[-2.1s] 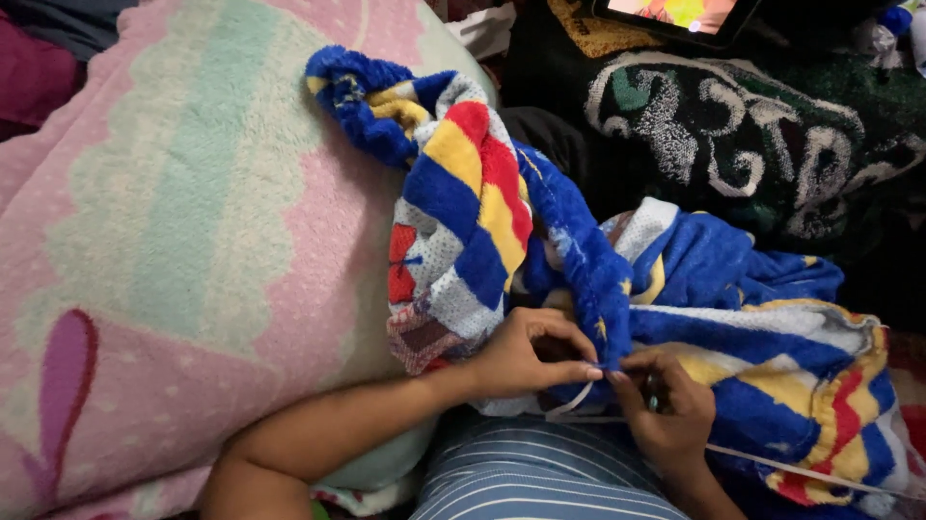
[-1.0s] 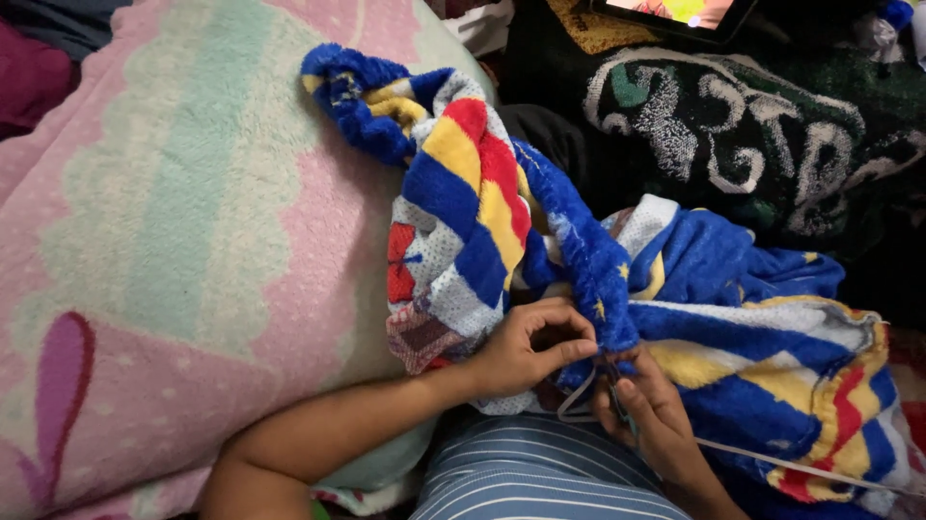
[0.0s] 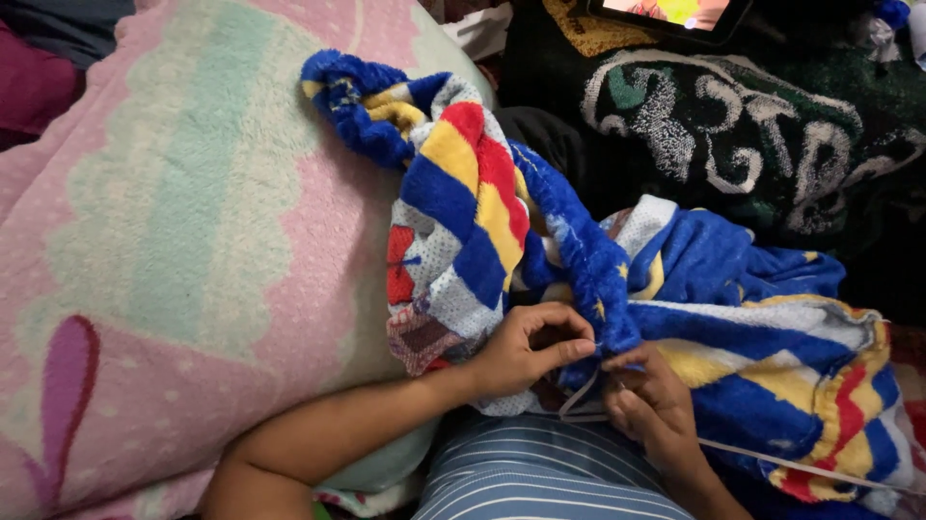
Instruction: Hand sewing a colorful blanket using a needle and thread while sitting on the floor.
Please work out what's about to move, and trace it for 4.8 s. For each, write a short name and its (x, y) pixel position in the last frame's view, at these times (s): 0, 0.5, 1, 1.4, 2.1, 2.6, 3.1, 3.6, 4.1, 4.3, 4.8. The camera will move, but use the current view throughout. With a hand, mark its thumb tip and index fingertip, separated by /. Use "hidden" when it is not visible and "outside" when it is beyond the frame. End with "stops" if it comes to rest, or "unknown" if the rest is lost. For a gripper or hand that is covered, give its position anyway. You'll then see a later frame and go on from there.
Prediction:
small teal thread snips: (621, 393) (643, 392) (648, 388) (633, 432) (617, 397) (614, 389) (613, 385) (615, 385) (657, 394) (644, 393) (669, 391)
left hand: (588, 350)/(591, 348) (601, 385)/(598, 358) (594, 367)/(585, 360) (588, 355)/(582, 350) (583, 339)/(583, 332) (585, 343)/(586, 335) (590, 348)/(588, 342) (587, 345)/(590, 340) (591, 385)/(592, 377) (596, 381)/(605, 359) (578, 309)/(588, 269)
right hand: (623, 393)/(610, 363) (611, 381)/(620, 370) (611, 378)/(619, 362) (642, 421)/(606, 391) (629, 368)/(595, 351) (627, 370)/(598, 357) (618, 376)/(605, 358) (621, 375)/(604, 358) (611, 400)/(658, 354) (608, 404)/(640, 359) (630, 388)/(680, 349)

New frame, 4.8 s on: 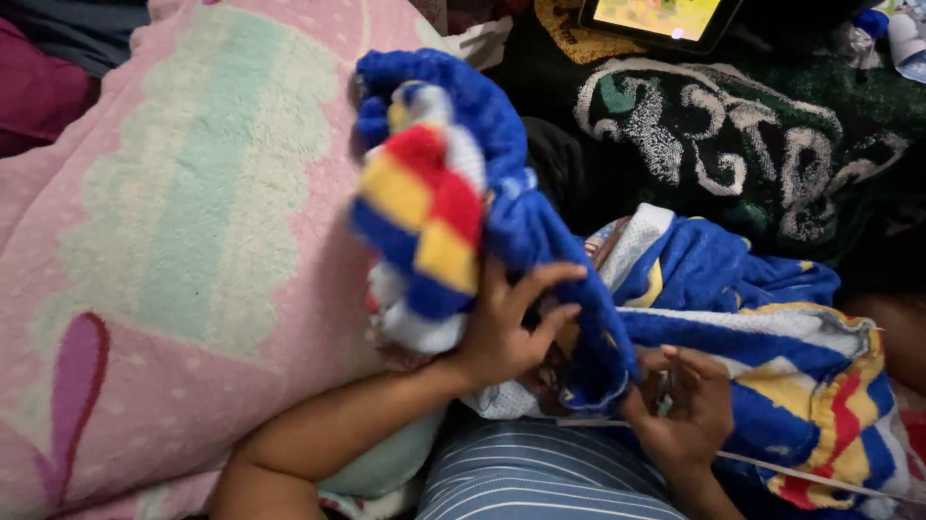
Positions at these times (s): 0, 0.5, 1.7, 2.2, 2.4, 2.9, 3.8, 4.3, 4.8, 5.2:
colorful striped fleece blanket piece with blue gathered edge: (470, 224) (486, 242) (486, 238) (487, 238) (488, 238) (487, 238) (487, 240) (489, 243) (489, 247) (487, 250)
small teal thread snips: (664, 394) (647, 396) (659, 428) (619, 397) (617, 396) (615, 390) (654, 397) (628, 402) (641, 415) (670, 390)
left hand: (571, 313)/(579, 273) (603, 401)/(590, 355) (584, 356)/(591, 347) (578, 341)/(581, 335) (582, 342)/(584, 336) (584, 354)/(588, 347) (580, 367)/(580, 364) (584, 369)/(597, 361) (578, 388)/(617, 336) (586, 366)/(620, 348)
right hand: (625, 392)/(674, 353) (607, 392)/(651, 350) (680, 398)/(618, 386) (629, 374)/(599, 361) (627, 375)/(599, 366) (626, 376)/(607, 360) (615, 384)/(661, 348) (592, 403)/(625, 353) (615, 416)/(642, 371) (642, 382)/(650, 360)

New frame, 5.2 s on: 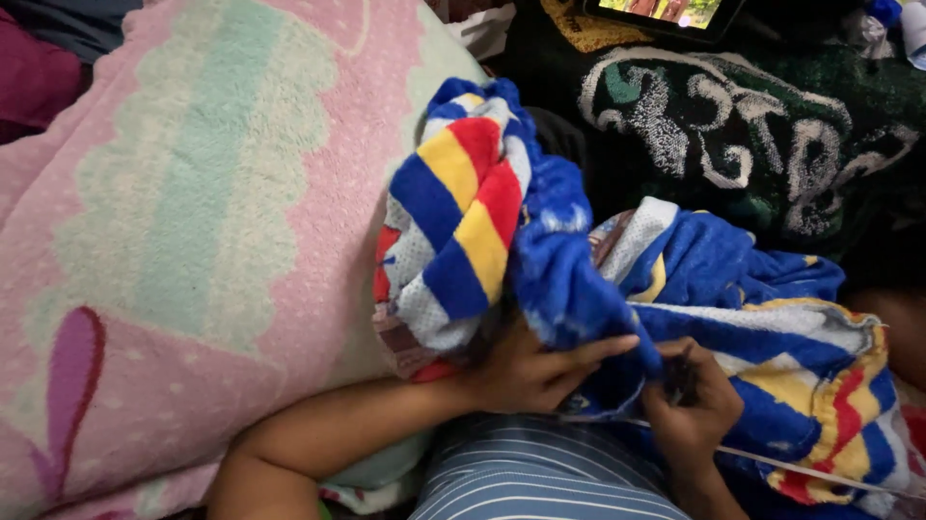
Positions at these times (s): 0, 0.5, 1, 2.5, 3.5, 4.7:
small teal thread snips: (676, 387) (645, 378) (637, 373) (614, 397) (618, 399) (641, 402)
left hand: (593, 363)/(630, 346) (604, 376)/(577, 352) (580, 355)/(568, 357) (582, 357)/(581, 352) (587, 363)/(588, 360) (584, 370)/(575, 353)
right hand: (647, 378)/(656, 356) (607, 373)/(636, 339) (591, 365)/(628, 329) (614, 391)/(580, 381) (614, 381)/(593, 386) (608, 389)/(616, 384)

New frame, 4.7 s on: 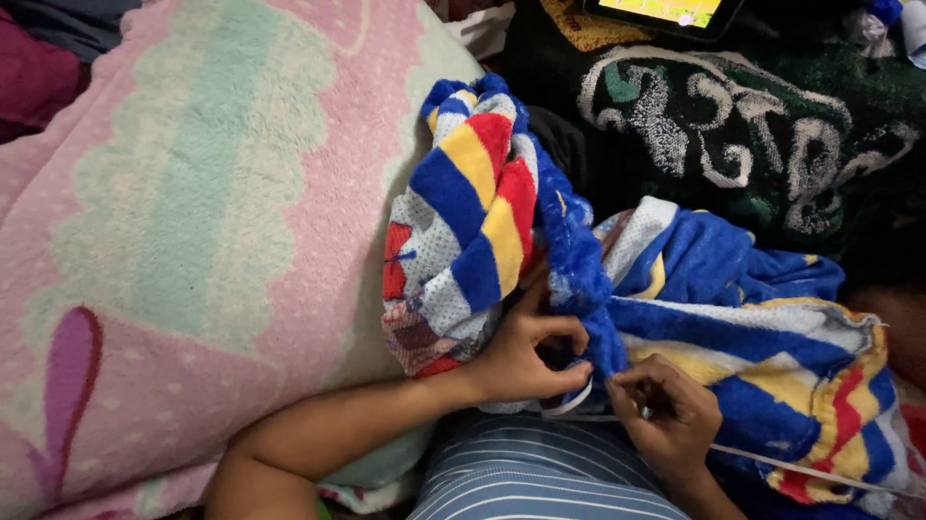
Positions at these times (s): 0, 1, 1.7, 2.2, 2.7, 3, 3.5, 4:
small teal thread snips: (642, 403) (626, 398) (634, 413) (619, 423) (611, 389) (610, 389) (608, 386) (632, 374)
left hand: (585, 371)/(576, 354) (578, 352)/(572, 343) (576, 355)/(573, 347) (586, 371)/(586, 362) (582, 353)/(580, 343) (582, 356)/(581, 349) (583, 354)/(581, 347) (585, 509)/(608, 467)
right hand: (609, 390)/(618, 385) (583, 408)/(598, 358) (581, 418)/(589, 370) (614, 433)/(581, 394) (616, 385)/(607, 344) (614, 386)/(603, 359) (613, 386)/(602, 348) (647, 357)/(623, 327)

